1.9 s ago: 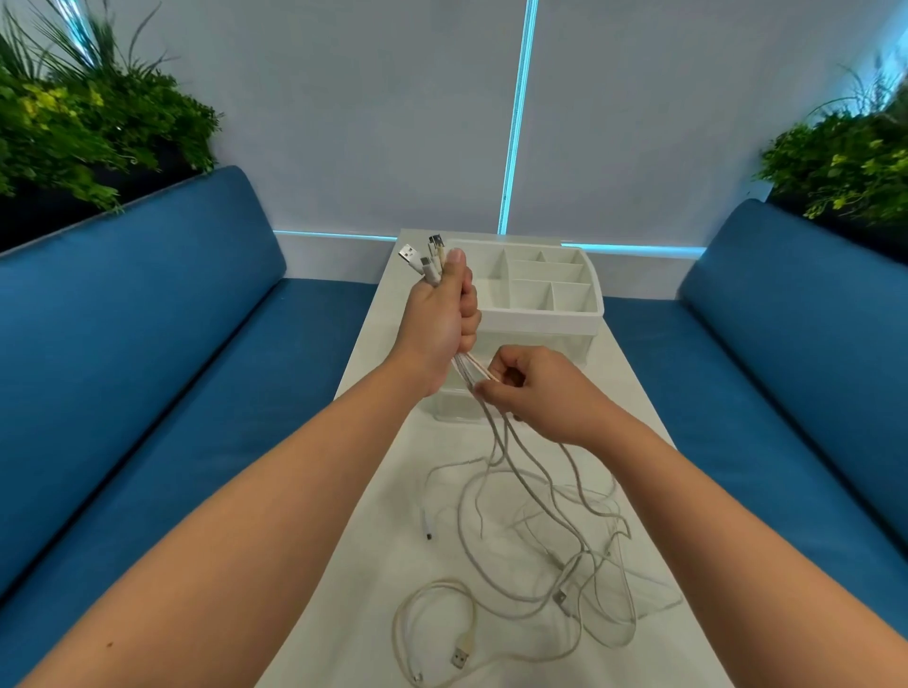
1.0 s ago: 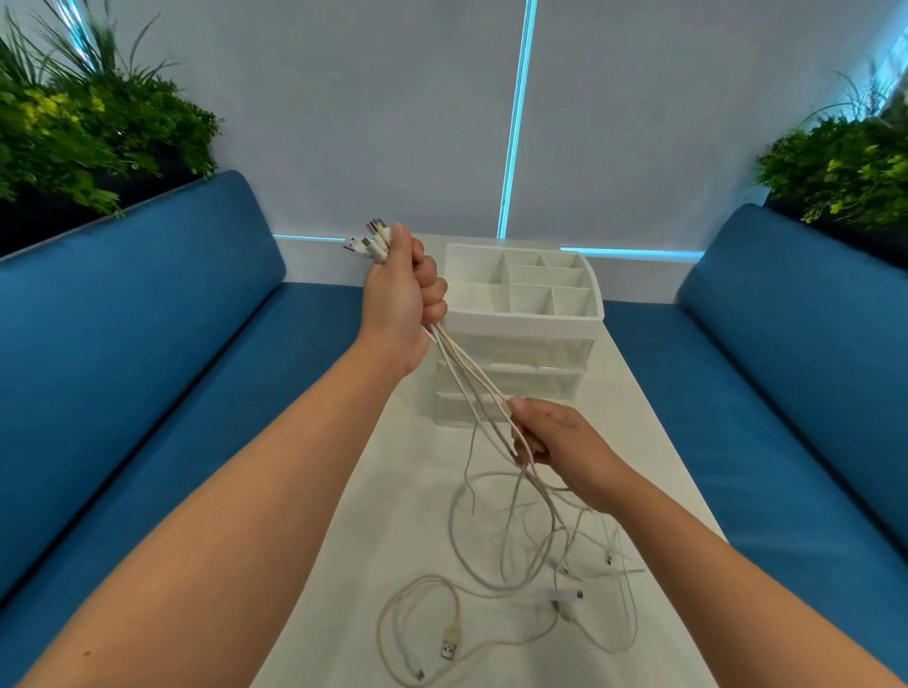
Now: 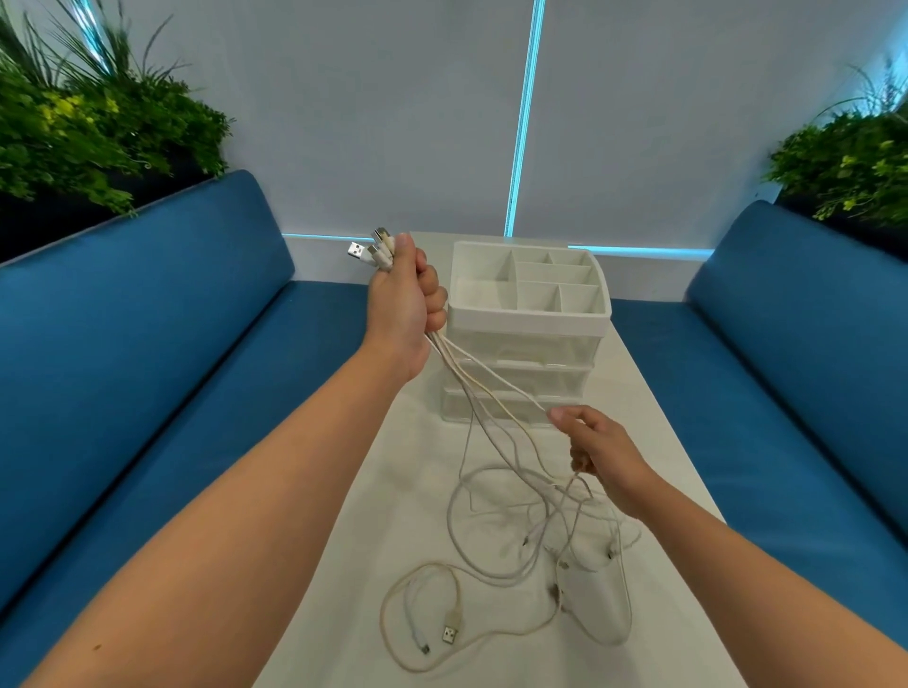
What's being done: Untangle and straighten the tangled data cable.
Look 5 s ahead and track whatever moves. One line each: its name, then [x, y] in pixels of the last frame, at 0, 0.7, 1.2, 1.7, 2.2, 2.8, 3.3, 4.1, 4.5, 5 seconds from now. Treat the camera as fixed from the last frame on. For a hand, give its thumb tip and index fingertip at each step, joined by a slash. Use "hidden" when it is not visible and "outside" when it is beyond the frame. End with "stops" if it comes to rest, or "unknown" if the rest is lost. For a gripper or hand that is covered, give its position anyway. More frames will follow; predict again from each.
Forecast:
bunch of white USB cables: [514, 461] [514, 462] [511, 461] [509, 453] [512, 450] [524, 445] [540, 463] [552, 461] [525, 455] [522, 450]
left hand: [406, 239]/[421, 272] [426, 221]/[441, 256] [424, 214]/[439, 248] [429, 200]/[443, 236] [473, 221]/[480, 257] [474, 220]/[487, 256] [487, 241]/[483, 275] [466, 209]/[463, 260] [406, 190]/[420, 234] [481, 218]/[474, 268]
right hand: [551, 410]/[544, 424] [529, 449]/[546, 485] [527, 469]/[518, 477] [541, 468]/[538, 481] [515, 326]/[477, 333] [489, 354]/[479, 358] [488, 387]/[468, 404] [491, 399]/[506, 423] [500, 410]/[480, 414] [494, 415]/[486, 400]

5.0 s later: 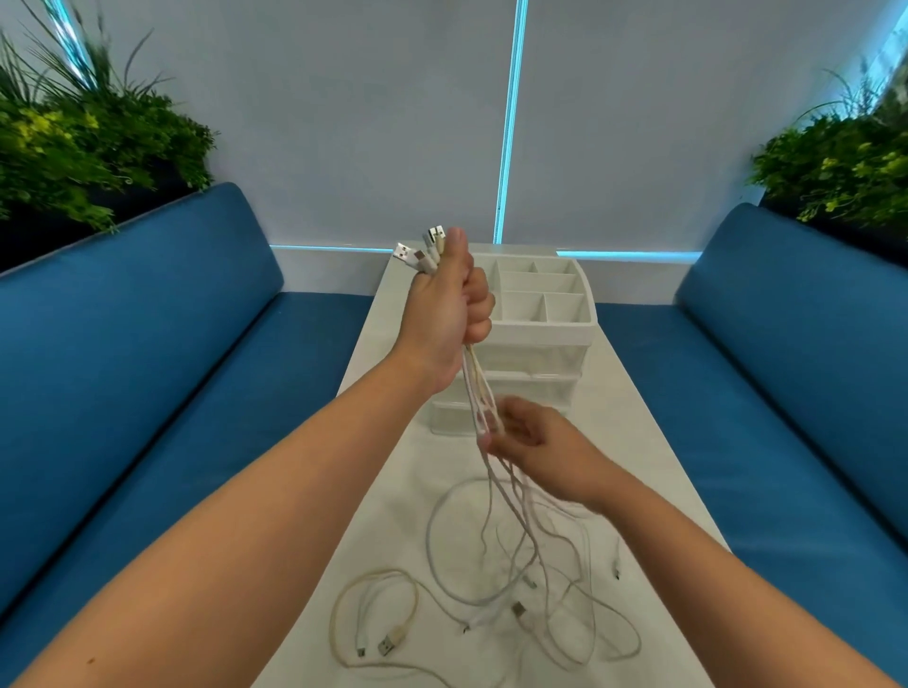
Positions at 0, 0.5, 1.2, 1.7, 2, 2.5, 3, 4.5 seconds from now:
bunch of white USB cables: [505, 468] [535, 467] [508, 489] [518, 486] [493, 436] [517, 466] [527, 434] [509, 473]
left hand: [457, 232]/[451, 283] [504, 261]/[518, 296] [465, 248]/[462, 283] [407, 238]/[412, 270] [399, 249]/[405, 278] [369, 250]/[380, 277] [346, 208]/[362, 232] [406, 210]/[410, 241]
right hand: [478, 431]/[469, 416] [487, 360]/[472, 386] [488, 385]/[478, 424] [492, 434]/[476, 469] [494, 432]/[479, 454] [517, 468]/[549, 512] [538, 429]/[560, 475] [514, 481]/[494, 468]

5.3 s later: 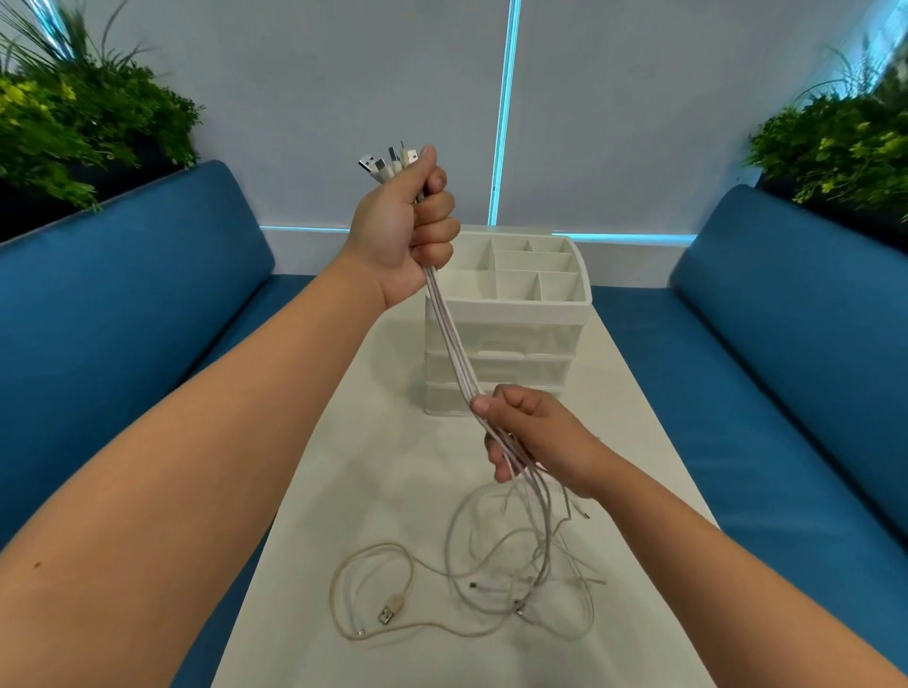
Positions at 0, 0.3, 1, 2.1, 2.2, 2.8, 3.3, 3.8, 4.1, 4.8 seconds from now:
bunch of white USB cables: [497, 433] [492, 408] [495, 444] [519, 433] [523, 433] [545, 424] [524, 455] [503, 448] [500, 445] [485, 472]
left hand: [431, 157]/[429, 193] [429, 140]/[427, 179] [390, 127]/[392, 162] [412, 181]/[414, 215] [432, 196]/[412, 229] [441, 186]/[414, 240] [443, 195]/[412, 239] [453, 175]/[418, 233] [441, 159]/[402, 217] [443, 199]/[407, 250]
right hand: [472, 403]/[500, 428] [491, 392]/[503, 418] [508, 451]/[512, 482] [525, 431]/[544, 475] [532, 429]/[541, 472] [550, 428]/[579, 476] [544, 471]/[540, 512] [477, 359]/[463, 375] [489, 332]/[500, 362] [500, 390]/[499, 415]

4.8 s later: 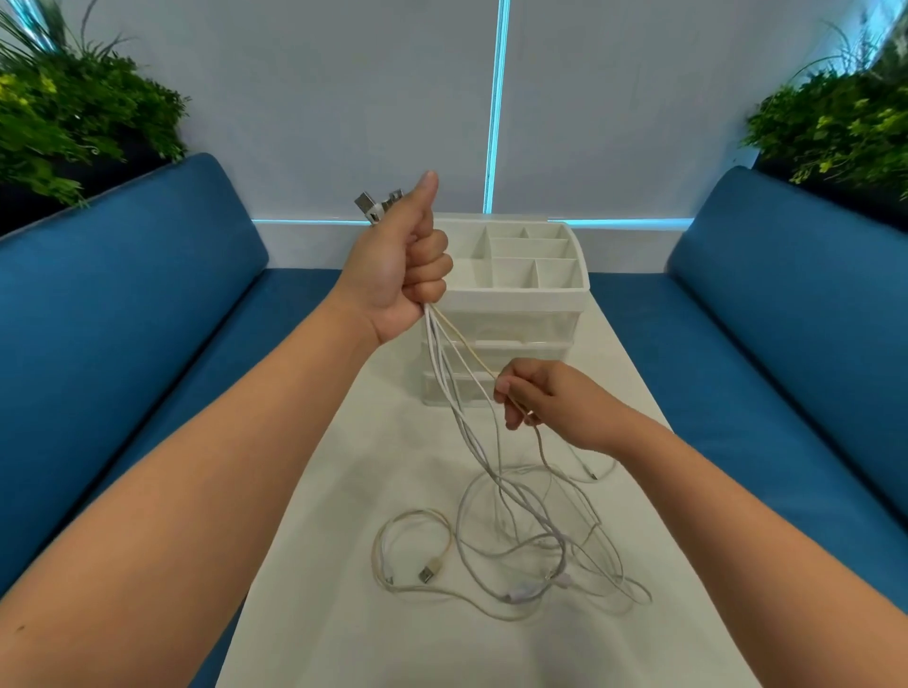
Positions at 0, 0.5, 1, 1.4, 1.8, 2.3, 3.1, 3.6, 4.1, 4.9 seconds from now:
bunch of white USB cables: [485, 462] [477, 458] [481, 467] [478, 456] [476, 449] [485, 444] [461, 429] [450, 423] [451, 411] [455, 396]
left hand: [436, 185]/[399, 239] [409, 184]/[380, 241] [431, 207]/[400, 262] [409, 175]/[383, 236] [425, 184]/[400, 244] [432, 171]/[408, 230] [338, 122]/[332, 191] [308, 93]/[307, 167] [296, 58]/[299, 138] [311, 55]/[304, 134]
right hand: [499, 379]/[498, 404] [499, 420]/[497, 451] [493, 422]/[503, 461] [490, 404]/[482, 401] [475, 382]/[499, 412] [477, 357]/[484, 381] [519, 436]/[518, 469] [529, 428]/[543, 472] [536, 431]/[553, 464] [543, 386]/[544, 423]

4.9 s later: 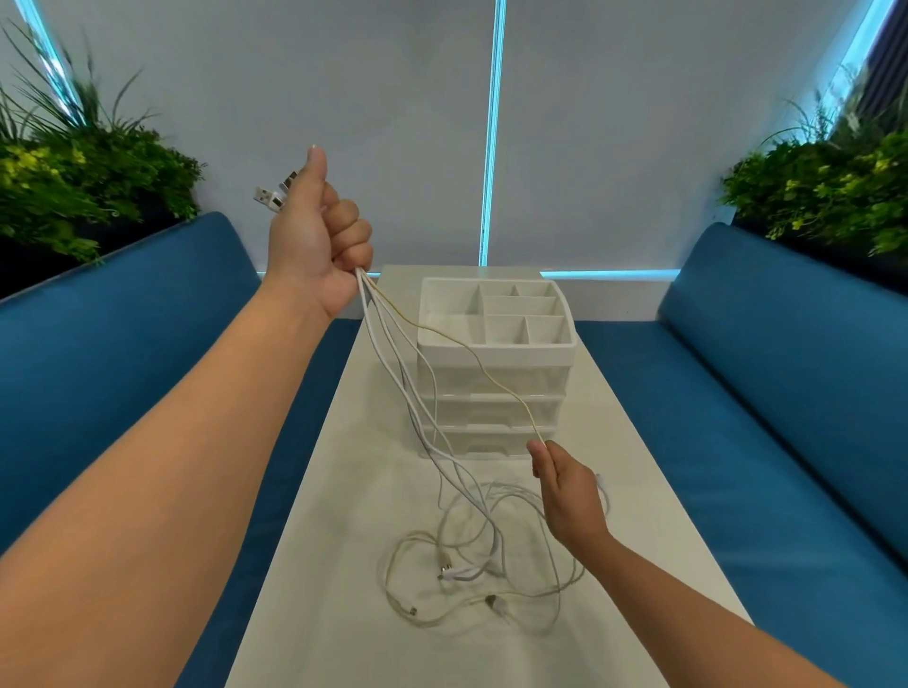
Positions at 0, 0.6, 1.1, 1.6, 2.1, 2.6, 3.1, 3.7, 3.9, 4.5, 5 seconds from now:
bunch of white USB cables: [447, 454] [443, 458] [434, 465] [438, 465] [461, 468] [456, 455] [483, 448] [492, 414] [491, 407] [541, 479] [489, 426]
left hand: [320, 153]/[311, 218] [296, 156]/[292, 223] [388, 187]/[370, 244] [460, 221]/[429, 271] [424, 258]/[390, 316] [337, 291]/[320, 366] [265, 336]/[282, 399] [349, 460]/[395, 489] [383, 456]/[439, 538] [500, 374]/[482, 427] [456, 399]/[416, 437]
right hand: [534, 441]/[537, 478] [551, 456]/[556, 499] [465, 474]/[492, 382] [452, 344]/[440, 321] [440, 400]/[459, 425] [445, 453]/[458, 475] [485, 452]/[515, 483] [475, 417]/[524, 435] [473, 411]/[520, 428] [468, 450]/[472, 442] [492, 436]/[493, 441]

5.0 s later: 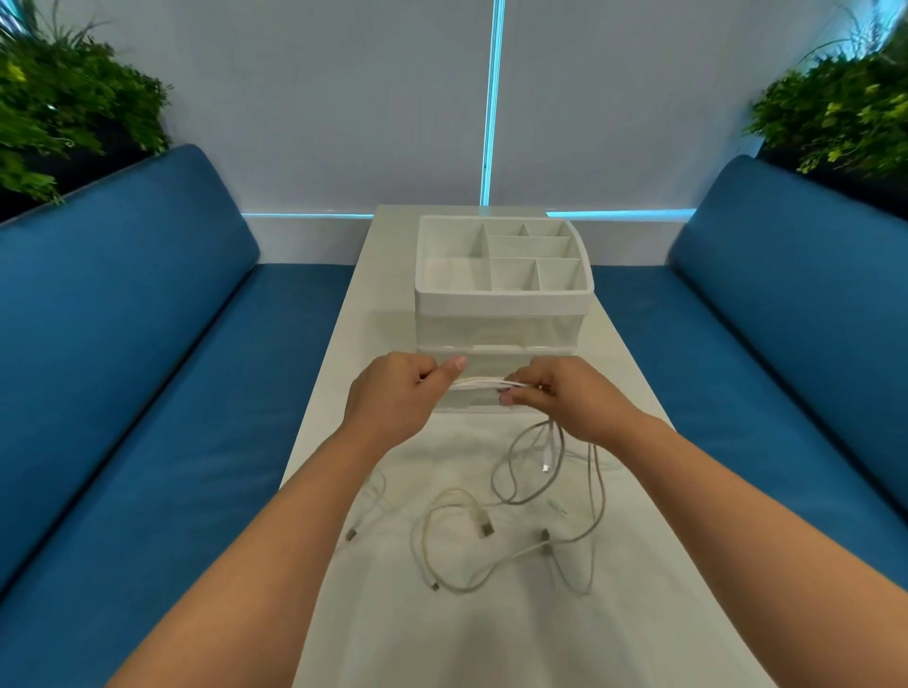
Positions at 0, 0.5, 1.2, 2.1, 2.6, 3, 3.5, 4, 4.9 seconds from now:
bunch of white USB cables: [497, 383] [495, 400] [490, 423] [488, 396] [472, 385] [456, 403] [453, 389] [450, 387] [446, 383]
left hand: [460, 353]/[416, 395] [455, 372]/[428, 419] [426, 368]/[401, 418] [442, 363]/[400, 405] [417, 332]/[367, 370] [416, 346]/[371, 386] [404, 329]/[357, 372] [400, 318]/[361, 367] [453, 349]/[408, 393]
right hand: [499, 393]/[500, 398] [518, 425]/[502, 389] [540, 467]/[512, 443] [495, 432]/[537, 426] [529, 420]/[518, 412] [531, 348]/[525, 360] [539, 407]/[514, 390] [530, 410]/[535, 425] [441, 379]/[452, 408]

